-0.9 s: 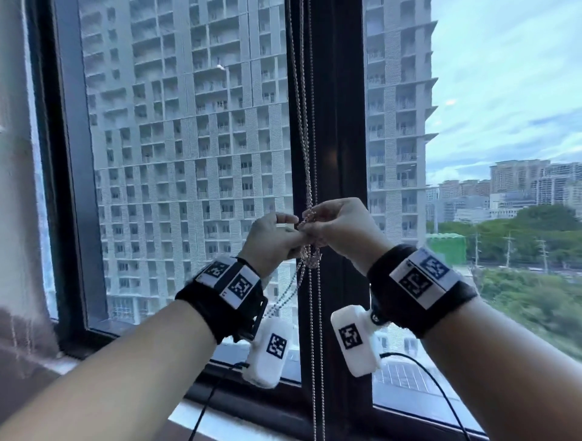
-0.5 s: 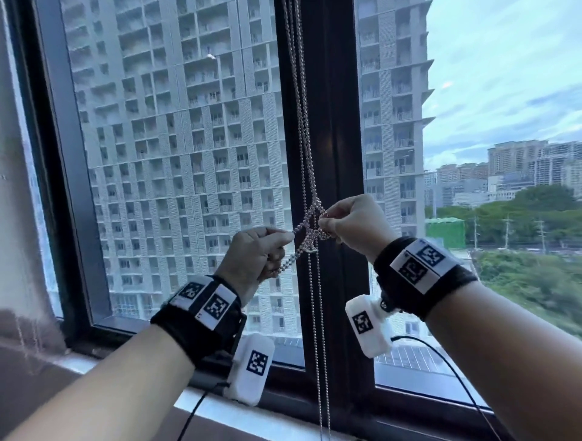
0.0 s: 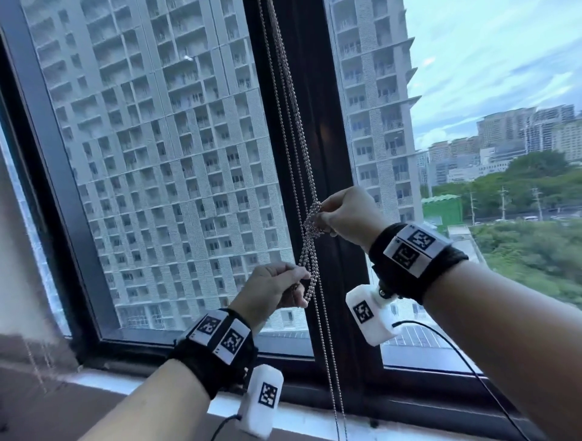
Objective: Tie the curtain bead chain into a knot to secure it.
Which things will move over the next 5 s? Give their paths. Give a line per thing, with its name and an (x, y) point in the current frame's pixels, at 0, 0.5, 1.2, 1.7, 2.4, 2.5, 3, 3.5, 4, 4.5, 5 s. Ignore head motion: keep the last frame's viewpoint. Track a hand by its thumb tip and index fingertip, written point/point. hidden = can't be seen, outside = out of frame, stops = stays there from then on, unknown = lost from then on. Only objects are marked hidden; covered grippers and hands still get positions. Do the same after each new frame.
metal curtain bead chain: (313, 223) (318, 219) (310, 229) (317, 228) (304, 207) (303, 204) (299, 209) (302, 221) (316, 226) (304, 239) (309, 234)
left hand: (304, 272)/(309, 282) (299, 279)/(298, 291) (320, 263)/(328, 269) (312, 301)/(312, 309) (307, 189)/(301, 176) (307, 194)/(303, 192) (284, 216)/(300, 208) (304, 215)/(298, 225) (313, 295)/(320, 313) (333, 336)/(338, 351) (333, 327)/(340, 336)
right hand: (313, 215)/(316, 218) (318, 219)/(315, 220) (295, 201)/(296, 214) (308, 205)/(313, 220) (302, 213)/(305, 230) (305, 206)/(298, 225) (306, 208)/(314, 221) (296, 207)/(294, 216) (320, 230)/(313, 226) (293, 230)/(298, 231) (305, 254)/(309, 249)

